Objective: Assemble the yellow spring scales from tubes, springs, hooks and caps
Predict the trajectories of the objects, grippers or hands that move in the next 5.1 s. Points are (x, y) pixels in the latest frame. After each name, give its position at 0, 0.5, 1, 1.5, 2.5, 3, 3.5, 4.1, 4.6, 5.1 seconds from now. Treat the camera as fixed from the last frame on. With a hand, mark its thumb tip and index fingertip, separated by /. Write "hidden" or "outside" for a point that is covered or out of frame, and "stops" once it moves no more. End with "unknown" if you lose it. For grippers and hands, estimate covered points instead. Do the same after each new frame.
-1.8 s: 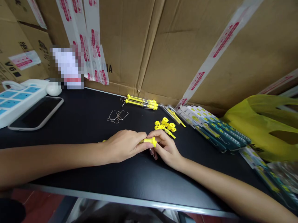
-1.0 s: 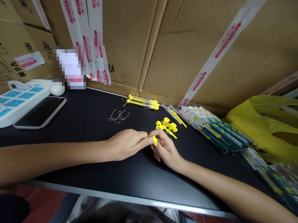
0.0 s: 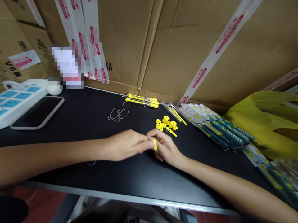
yellow scale rod with spring: hidden (112, 139) (117, 135) (117, 135) (116, 132) (117, 132) (116, 132) (121, 132) (127, 135) (125, 136)
yellow top cap: (155, 144) (149, 145) (150, 146) (150, 145) (154, 139) (185, 124) (177, 124) stops
wire loop handle: (151, 140) (150, 132) (123, 115) (118, 114) stops
yellow bottom cap: (104, 140) (106, 138) (112, 133) (112, 134) (110, 131) (111, 131) (111, 130) (116, 130) (118, 132) (120, 134)
metal wire hook: (91, 163) (85, 139) (90, 134) (90, 135) (89, 134) (90, 133) (90, 132) (95, 130) (92, 131) hidden
left hand: (157, 144)/(143, 154) (150, 149)/(140, 146) (143, 147)/(144, 142) (145, 146)/(142, 142) (145, 141)/(143, 138) (145, 142)/(143, 138) (146, 142)/(144, 139) (148, 147)/(147, 140) (131, 139)/(129, 135) (128, 118)/(129, 126)
right hand: (151, 139)/(148, 142) (152, 127)/(152, 125) (125, 113)/(126, 110) (142, 119)/(137, 122) (154, 143)/(156, 140) (183, 126)/(185, 124) (183, 127)/(175, 119) (150, 149)/(149, 144) (156, 145)/(154, 142) (154, 145)/(151, 141)

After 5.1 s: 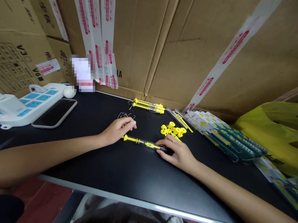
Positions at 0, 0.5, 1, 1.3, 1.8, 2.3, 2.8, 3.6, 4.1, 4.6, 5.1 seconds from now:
yellow scale rod with spring: (131, 139) (143, 146) (133, 141) (133, 139) (133, 138) (133, 138) (135, 143) (135, 139) (137, 139) (138, 141) (137, 142)
clear plastic scale tube: (146, 144) (152, 148) (150, 144) (146, 141) (145, 140) (146, 141) (148, 146) (155, 141) (176, 133) (198, 129) (182, 119)
flat yellow spring hanger: (150, 146) (158, 149) (154, 145) (152, 143) (152, 142) (152, 142) (157, 149) (164, 142) (167, 136) (162, 148) (157, 153)
left hand: (136, 122)/(135, 130) (145, 144)/(145, 139) (139, 146)/(142, 141) (138, 143)/(140, 138) (138, 142)/(140, 138) (137, 144)/(140, 138) (140, 148)/(142, 142) (141, 146)/(140, 139) (139, 142)/(137, 143) stops
right hand: (159, 151)/(157, 146) (155, 153)/(152, 145) (161, 149)/(158, 144) (168, 142)/(169, 140) (171, 134)/(168, 133) (171, 135)/(169, 131) (158, 152)/(155, 148) (168, 144)/(168, 142) (197, 129)/(194, 129) (220, 116)/(211, 119) (188, 124)/(186, 117)

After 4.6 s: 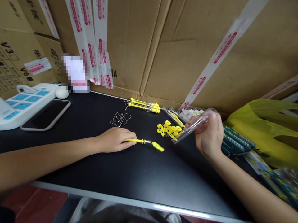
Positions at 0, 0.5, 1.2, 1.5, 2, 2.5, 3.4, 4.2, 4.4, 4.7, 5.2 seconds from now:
yellow scale rod with spring: (134, 141) (134, 142) (134, 142) (134, 142) (136, 143) (142, 146) (141, 147) (145, 148) (146, 149) (147, 149) (144, 148)
clear plastic scale tube: (192, 127) (177, 117) (175, 119) (182, 129) stops
flat yellow spring hanger: (158, 147) (153, 151) (153, 152) (153, 151) (160, 149) (158, 149) (152, 146) (152, 153) stops
left hand: (135, 143)/(133, 143) (135, 144)/(133, 145) (135, 144)/(133, 144) (135, 144)/(134, 144) (135, 144)/(133, 144) (148, 152)/(148, 147) (150, 150)/(146, 148) (150, 154)/(146, 152) (150, 153)/(146, 151) stops
right hand: (212, 114)/(204, 117) (183, 122)/(181, 116) (180, 122)/(182, 124) (173, 134)/(170, 133) (152, 150)/(152, 149) (153, 149)/(151, 153) (154, 149)/(154, 153) (155, 154)/(156, 161) (156, 152)/(157, 161) (152, 155)/(158, 159) (152, 153)/(155, 156)

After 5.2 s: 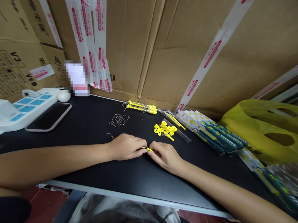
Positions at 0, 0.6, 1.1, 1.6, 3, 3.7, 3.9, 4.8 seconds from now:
yellow scale rod with spring: (141, 147) hidden hidden hidden hidden hidden hidden (142, 173)
flat yellow spring hanger: (150, 150) (149, 148) (150, 152) (154, 153) (158, 142) hidden hidden (168, 138)
metal wire hook: (109, 136) (109, 136) (112, 136) (110, 136) (110, 137) (111, 137) (112, 137) (128, 143)
left hand: (145, 150)/(143, 149) (146, 149)/(143, 148) (147, 150)/(143, 150) (147, 152)/(143, 150) (146, 152)/(145, 149) (147, 153)/(146, 149) (147, 157)/(145, 152) (146, 172)/(147, 177)
right hand: (148, 152)/(152, 154) (149, 151)/(150, 153) (152, 148)/(157, 157) (148, 154)/(155, 159) (155, 143)/(157, 144) (164, 138)/(166, 139) (155, 145)/(155, 141) (147, 167)/(139, 156)

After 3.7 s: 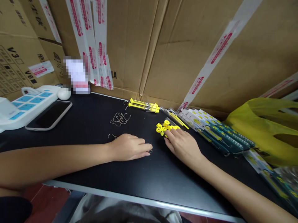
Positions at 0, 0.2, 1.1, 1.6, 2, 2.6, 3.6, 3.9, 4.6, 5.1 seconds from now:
yellow scale rod with spring: hidden hidden (144, 174) (166, 148) (162, 140) (160, 160) (155, 146) (153, 145) (151, 149) (148, 144)
yellow bottom cap: hidden hidden hidden (166, 148) (160, 137) hidden (164, 146) (162, 146) (156, 150) (151, 144)
metal wire hook: (112, 136) (113, 136) (130, 143) hidden hidden hidden hidden hidden hidden (162, 146)
left hand: (149, 154)/(149, 149) (150, 158)/(147, 152) (148, 174)/(149, 178) (152, 154)/(156, 135) (148, 188)/(161, 155) (152, 166)/(158, 164) (147, 148)/(156, 145) (145, 146)/(149, 145) (149, 151)/(149, 150) (146, 146)/(147, 146)
right hand: (166, 138)/(168, 139) (158, 145)/(157, 140) (149, 168)/(141, 157) (161, 151)/(160, 157) (158, 145)/(162, 151) (151, 161)/(156, 163) (159, 147)/(155, 144) (158, 147)/(158, 151) (157, 150)/(164, 158) (156, 149)/(164, 153)

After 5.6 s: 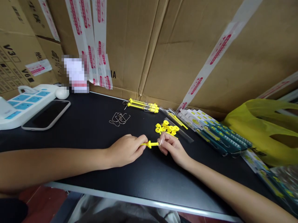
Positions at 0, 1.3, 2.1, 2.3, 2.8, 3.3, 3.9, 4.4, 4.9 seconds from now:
yellow scale rod with spring: (146, 144) (148, 146) (148, 149) (147, 152) (149, 154) (147, 156) (148, 154) (147, 150) (147, 150)
yellow bottom cap: (149, 144) (152, 146) (152, 150) (151, 153) (146, 154) (142, 155) hidden hidden hidden
metal wire hook: (161, 142) (164, 140) (158, 151) (156, 153) (155, 150) (155, 152) (159, 149) (161, 148) (160, 146)
left hand: (145, 147)/(145, 147) (146, 148)/(146, 149) (146, 150)/(150, 147) (148, 156)/(152, 148) (144, 155)/(151, 152) (149, 159)/(146, 156) (146, 155)/(145, 156) (146, 152)/(148, 151) (146, 152)/(153, 147)
right hand: (159, 140)/(164, 146) (162, 138)/(162, 142) (158, 142)/(159, 150) (156, 144)/(159, 153) (156, 146)/(157, 152) (155, 148)/(155, 152) (155, 147)/(158, 151) (153, 153)/(157, 153) (154, 149)/(157, 158)

